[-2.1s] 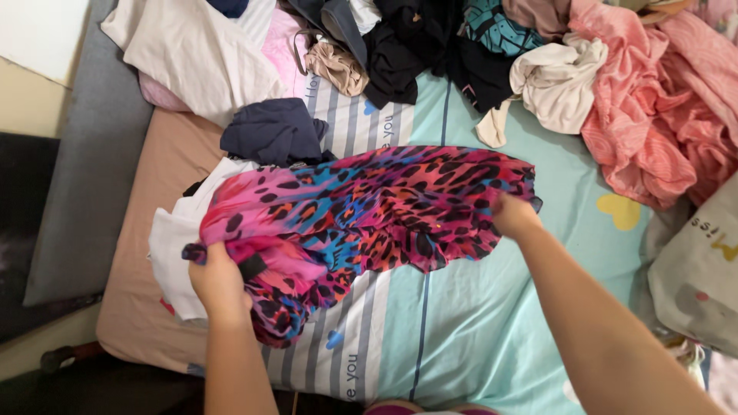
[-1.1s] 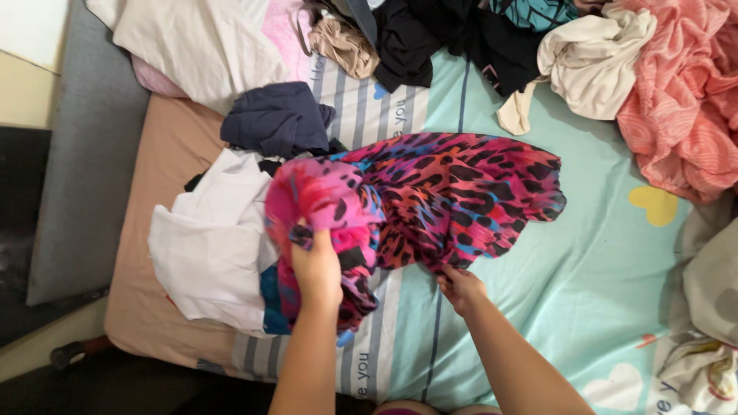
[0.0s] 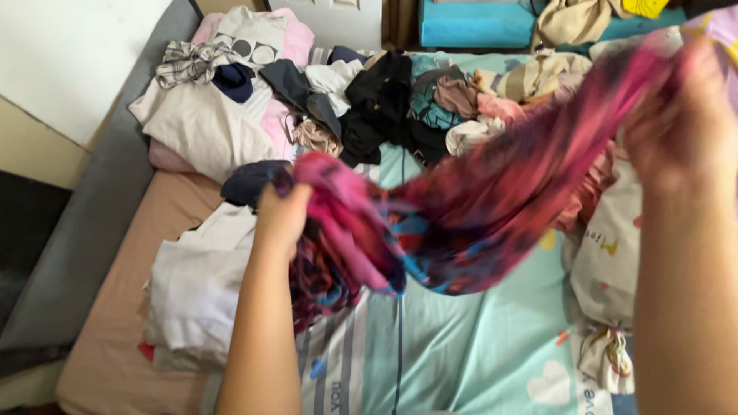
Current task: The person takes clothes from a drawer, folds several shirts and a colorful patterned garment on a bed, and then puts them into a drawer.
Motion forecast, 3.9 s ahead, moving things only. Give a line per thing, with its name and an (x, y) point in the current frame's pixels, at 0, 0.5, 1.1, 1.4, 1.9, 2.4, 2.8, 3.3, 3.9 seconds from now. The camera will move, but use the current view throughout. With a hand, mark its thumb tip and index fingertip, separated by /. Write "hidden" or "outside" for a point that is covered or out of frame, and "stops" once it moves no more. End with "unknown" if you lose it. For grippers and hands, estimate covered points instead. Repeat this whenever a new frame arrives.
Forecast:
pink leopard-print garment: (455, 231) (460, 204) (434, 206) (402, 230) (401, 245) (477, 189) (509, 228) (489, 289) (448, 243)
left hand: (306, 185)/(304, 181) (345, 293)/(345, 282) (340, 200)/(322, 203) (427, 283)/(422, 285) (432, 281)/(437, 274) (428, 318)/(429, 314) (334, 296)/(335, 293) (315, 289)/(317, 283) (441, 254)/(446, 217)
right hand: (651, 114)/(646, 106) (677, 190)/(673, 185) (595, 165)/(574, 155) (439, 273)/(434, 280) (459, 292)/(459, 289) (690, 198)/(685, 187) (695, 245)/(690, 247) (697, 214)/(681, 220) (476, 216)/(506, 204)

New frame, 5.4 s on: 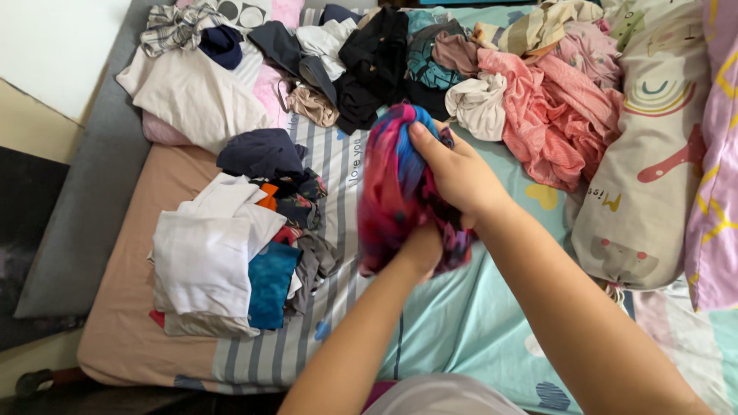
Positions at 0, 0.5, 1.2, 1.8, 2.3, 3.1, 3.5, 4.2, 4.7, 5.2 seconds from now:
pink leopard-print garment: (404, 190) (487, 229) (453, 249) (434, 175) (432, 261) (420, 207) (415, 197) (416, 214) (416, 196) (411, 197)
left hand: (441, 229)/(443, 211) (461, 240)/(461, 210) (363, 229)/(350, 210) (355, 224)/(344, 212) (350, 344)/(354, 331) (347, 208)/(342, 196) (373, 212)/(334, 217) (377, 235)/(384, 232) (380, 191)/(363, 181) (360, 183)/(354, 184)
right hand: (421, 132)/(409, 142) (602, 93)/(593, 93) (567, 142)/(561, 156) (556, 186)/(558, 153) (512, 291)/(517, 293) (476, 158)/(478, 171) (448, 195)/(481, 180) (463, 210)/(459, 213) (404, 179)/(428, 170) (470, 193)/(474, 189)

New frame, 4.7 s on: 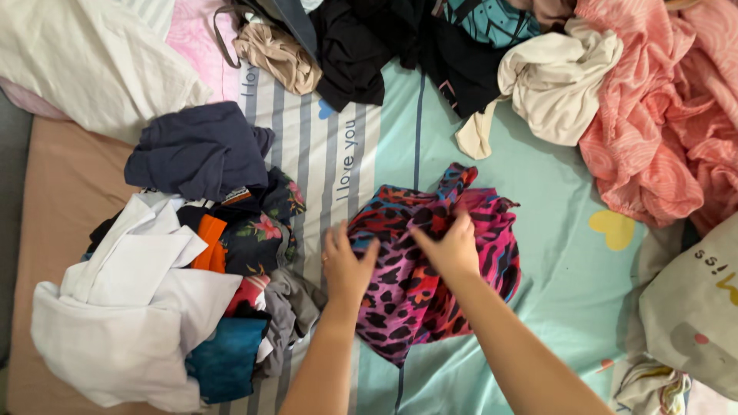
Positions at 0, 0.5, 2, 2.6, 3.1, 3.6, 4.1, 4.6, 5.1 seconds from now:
pink leopard-print garment: (432, 265) (424, 268) (423, 288) (424, 288) (425, 286) (426, 279) (426, 284) (415, 258) (418, 259)
left hand: (373, 247)/(346, 225) (340, 237)/(329, 232) (375, 297)/(383, 287) (405, 260)/(396, 248) (382, 306)/(386, 297) (375, 255)/(370, 268) (381, 314)/(388, 271) (381, 272)/(375, 242) (392, 226)/(377, 189)
right hand: (416, 231)/(457, 213) (523, 268)/(531, 263) (479, 278)/(457, 276) (453, 257)/(450, 245) (474, 294)/(467, 285) (473, 269)/(487, 255) (426, 310)/(427, 263) (445, 274)/(465, 244) (433, 308)/(440, 296)

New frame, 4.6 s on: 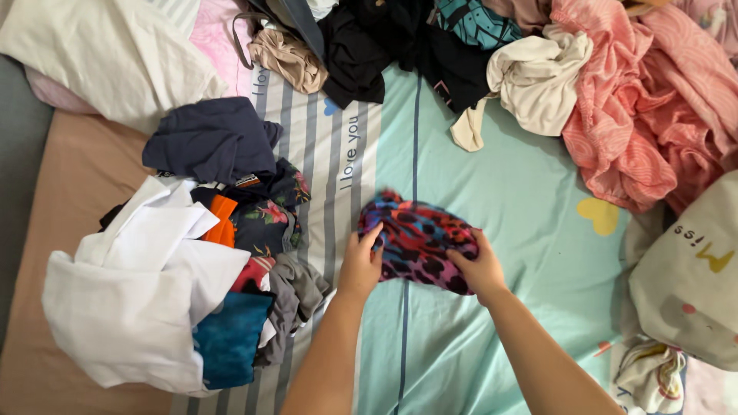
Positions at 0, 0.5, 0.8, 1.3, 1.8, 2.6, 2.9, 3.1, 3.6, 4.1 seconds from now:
pink leopard-print garment: (417, 243) (420, 241) (398, 224) (387, 233) (391, 350) outside outside outside outside outside
left hand: (385, 256)/(380, 227) (395, 208)/(382, 171) (418, 264)/(375, 233) (420, 280)/(380, 238) (348, 323)/(368, 313) outside outside outside outside outside
right hand: (446, 257)/(465, 231) (434, 289)/(442, 280) (429, 276)/(456, 265) (391, 241)/(402, 214) (376, 330)/(378, 321) outside outside outside outside outside

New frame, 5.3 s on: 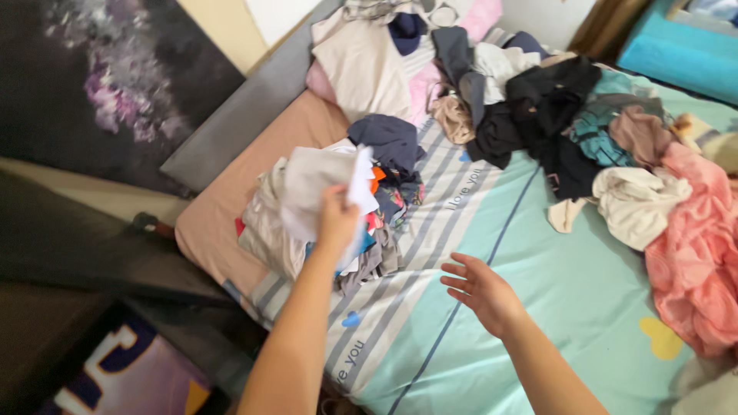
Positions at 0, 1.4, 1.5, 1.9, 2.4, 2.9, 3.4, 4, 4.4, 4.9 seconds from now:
white printed T-shirt: (323, 194) (518, 266) (516, 265) (504, 259) (501, 256) (495, 266) (514, 242) (517, 242) (506, 246) (504, 238)
left hand: (355, 206)/(345, 186) (471, 265)/(468, 240) (471, 262)/(464, 234) (402, 206)/(401, 207) (435, 215)/(438, 198) (416, 199)/(406, 183) (451, 198)/(454, 182) (446, 223)/(442, 203) (461, 245)/(469, 229) (442, 232)/(447, 215)
right hand: (470, 259)/(452, 256) (565, 319)/(566, 328) (575, 318)/(567, 326) (602, 310)/(600, 310) (622, 291)/(612, 295) (632, 272)/(626, 273) (613, 287)/(647, 291) (625, 323)/(668, 343) (478, 271)/(483, 252) (458, 250)/(464, 233)

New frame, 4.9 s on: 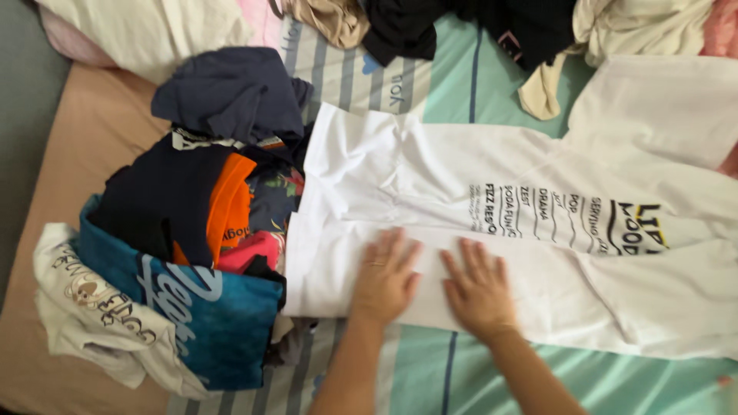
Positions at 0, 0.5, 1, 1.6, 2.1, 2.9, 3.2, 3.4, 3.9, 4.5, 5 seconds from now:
white printed T-shirt: (507, 225) (518, 209) (525, 217) (523, 211) (522, 206) (537, 212) (520, 246) (517, 248) (528, 248) (527, 247) (505, 235)
left hand: (414, 273)/(412, 240) (425, 268)/(422, 234) (530, 273)/(526, 255) (599, 276)/(610, 241) (383, 184)/(375, 156) (387, 150)/(393, 136) (380, 230)/(384, 216) (375, 236)/(379, 221) (381, 255)/(383, 232) (385, 207)/(365, 182) (338, 184)/(321, 156)
right hand: (448, 283)/(447, 251) (470, 279)/(476, 247) (636, 305)/(655, 287) (636, 276)/(654, 247) (660, 183)/(671, 173) outside (731, 240)/(734, 240) (709, 224)/(719, 223) (735, 298)/outside (616, 236)/(654, 218) (512, 216)/(527, 187)

